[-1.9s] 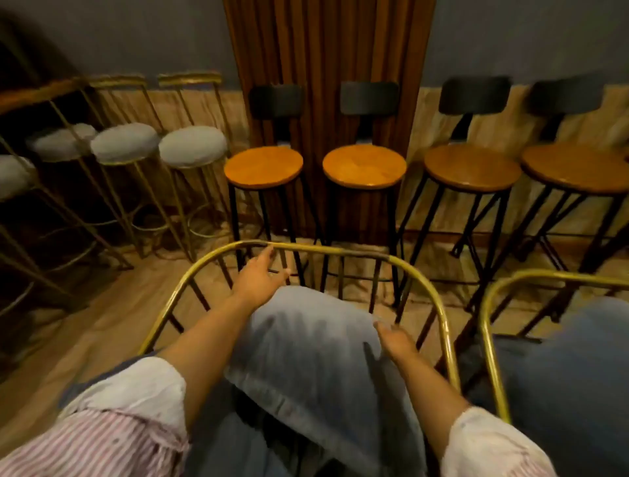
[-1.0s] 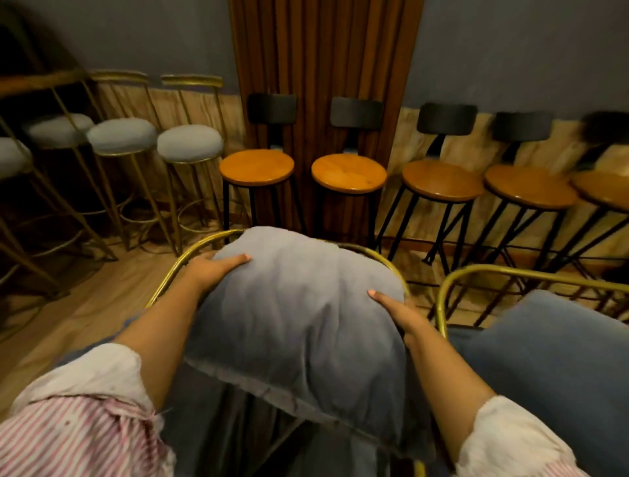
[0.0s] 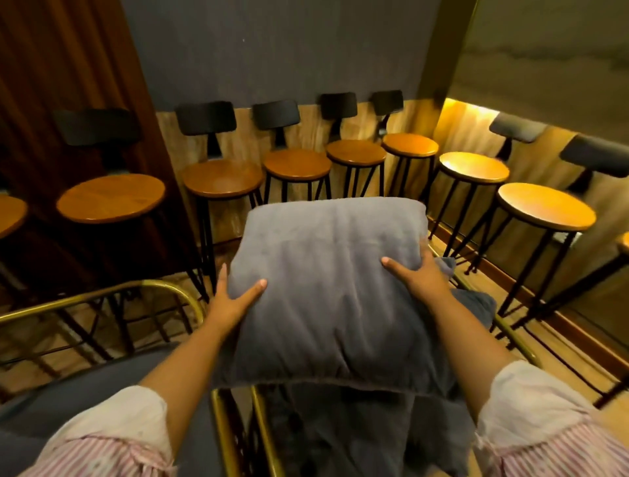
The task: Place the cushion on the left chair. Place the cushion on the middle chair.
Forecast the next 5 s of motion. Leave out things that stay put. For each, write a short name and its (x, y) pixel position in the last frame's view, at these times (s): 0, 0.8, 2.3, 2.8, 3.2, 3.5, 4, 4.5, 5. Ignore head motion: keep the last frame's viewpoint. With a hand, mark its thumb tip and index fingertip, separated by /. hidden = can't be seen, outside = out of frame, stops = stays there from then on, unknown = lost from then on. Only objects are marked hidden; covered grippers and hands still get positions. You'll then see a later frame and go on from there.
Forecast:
plump grey velvet cushion: (332, 293) (340, 306) hidden hidden (233, 367) (233, 367) (233, 367) (233, 367) (343, 310)
flat grey velvet cushion: (44, 433) (44, 433) outside outside outside outside outside stops
left hand: (270, 280)/(231, 263) (287, 366)/(271, 334) outside outside outside outside outside (212, 330)/(200, 314) (283, 277)/(259, 274)
right hand: (382, 253)/(420, 233) (350, 300)/(362, 276) outside/(42, 443) (44, 456)/(91, 426) outside/(162, 449) outside/(181, 473) outside (312, 266)/(326, 258) (387, 263)/(419, 248)

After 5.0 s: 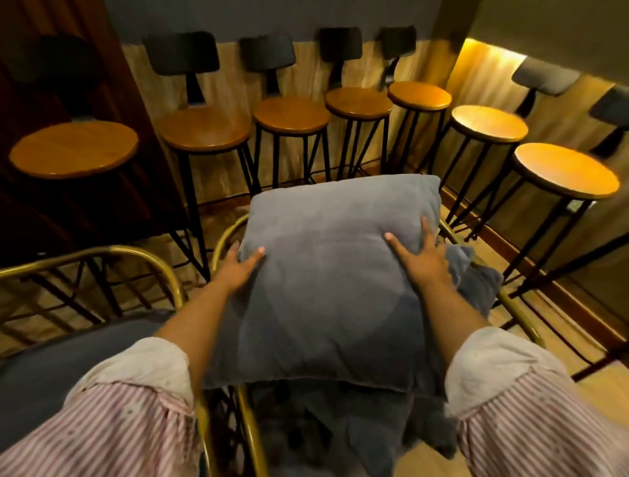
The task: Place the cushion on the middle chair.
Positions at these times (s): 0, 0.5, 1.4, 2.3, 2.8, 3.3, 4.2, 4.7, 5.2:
plump grey velvet cushion: (334, 283) (345, 287) outside outside (38, 313) (25, 287) stops
plump grey velvet cushion: (364, 423) (364, 423) (364, 423) (364, 423) (364, 423) (364, 423) (364, 423) (356, 334) (357, 329)
left hand: (264, 248)/(239, 242) (277, 241)/(255, 241) outside outside outside outside (272, 291)/(268, 300) (304, 265)/(287, 260) (314, 272)/(291, 260)
right hand: (387, 234)/(426, 216) (424, 234)/(459, 220) outside/(80, 286) outside/(83, 239) (61, 292)/(109, 276) (55, 330)/(81, 319) (393, 301)/(428, 295) (411, 283)/(451, 280) (432, 317)/(465, 315)

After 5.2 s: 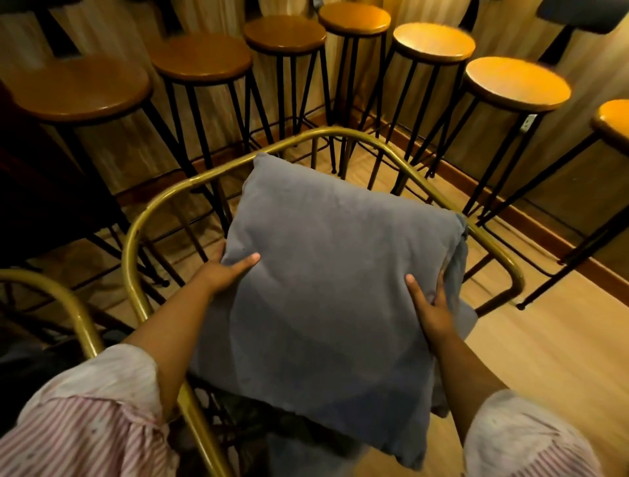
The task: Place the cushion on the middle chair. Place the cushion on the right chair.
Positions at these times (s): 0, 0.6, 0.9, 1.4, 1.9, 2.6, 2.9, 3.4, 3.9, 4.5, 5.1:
plump grey velvet cushion: (329, 300) (312, 267) (216, 343) outside outside outside stops
flat grey velvet cushion: (455, 290) (455, 290) (455, 290) (455, 290) (455, 290) (455, 290) (455, 290) (371, 292) (372, 295) (359, 331) (350, 330)
left hand: (259, 252)/(230, 241) (74, 259)/(82, 236) outside unknown
right hand: (410, 277)/(444, 265) (449, 259)/(492, 225) (137, 465)/(262, 334) outside outside (389, 468)/(386, 412) (476, 327)/(479, 306) (425, 256)/(458, 260) (428, 265)/(450, 253) (394, 261)/(398, 239) (397, 259)/(401, 242)

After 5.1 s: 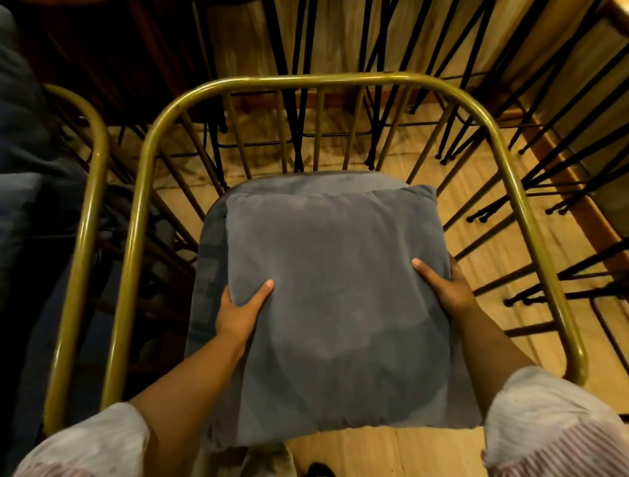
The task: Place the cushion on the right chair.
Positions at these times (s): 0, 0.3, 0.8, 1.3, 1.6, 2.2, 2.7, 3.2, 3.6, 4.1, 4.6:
plump grey velvet cushion: (15, 226) (15, 226) (15, 226) (15, 226) (43, 331) (25, 315) (102, 239) (292, 213) (327, 130) (328, 114) (327, 148)
flat grey velvet cushion: (339, 310) (335, 310) (347, 261) stops
left hand: (273, 280)/(242, 281) (276, 290)/(240, 290) (53, 376)/(35, 340) outside outside outside outside outside/(16, 128) outside/(181, 48) (239, 18)/(216, 64) (251, 84)/(235, 105)
right hand: (415, 258)/(439, 246) (410, 271)/(439, 266) (179, 320)/(214, 286) outside outside outside outside/(4, 106) (432, 61)/(459, 84) outside/(467, 14) (434, 5)/(442, 36) (399, 105)/(417, 118)

